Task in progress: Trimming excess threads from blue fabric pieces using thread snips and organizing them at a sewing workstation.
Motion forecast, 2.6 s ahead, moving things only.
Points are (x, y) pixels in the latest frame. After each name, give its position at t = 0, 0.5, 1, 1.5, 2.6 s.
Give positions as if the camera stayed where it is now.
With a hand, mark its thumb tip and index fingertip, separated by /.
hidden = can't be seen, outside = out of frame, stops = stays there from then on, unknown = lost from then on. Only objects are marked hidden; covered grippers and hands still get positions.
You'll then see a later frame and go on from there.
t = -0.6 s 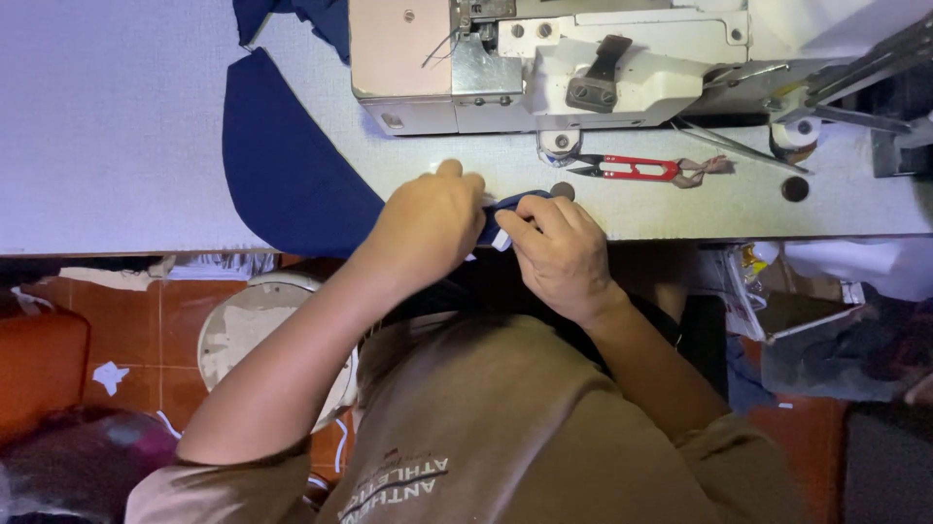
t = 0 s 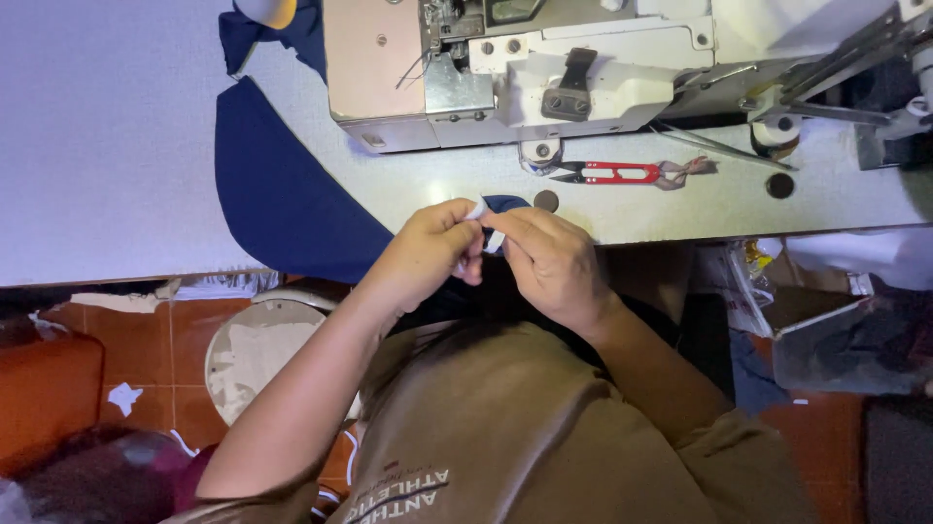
small crumpled navy fabric piece: (503, 207) (441, 204) (453, 193) (460, 192) (428, 210)
white fabric strip: (487, 229) (492, 215) (482, 191) (477, 204) (463, 286)
left hand: (476, 225)/(494, 235) (502, 233)/(492, 235) (487, 220)/(486, 213) (469, 213)/(487, 215) (389, 299)/(385, 259)
right hand: (507, 225)/(485, 215) (499, 201)/(477, 193) (491, 187)/(473, 178) (486, 210)/(482, 211) (428, 246)/(421, 209)

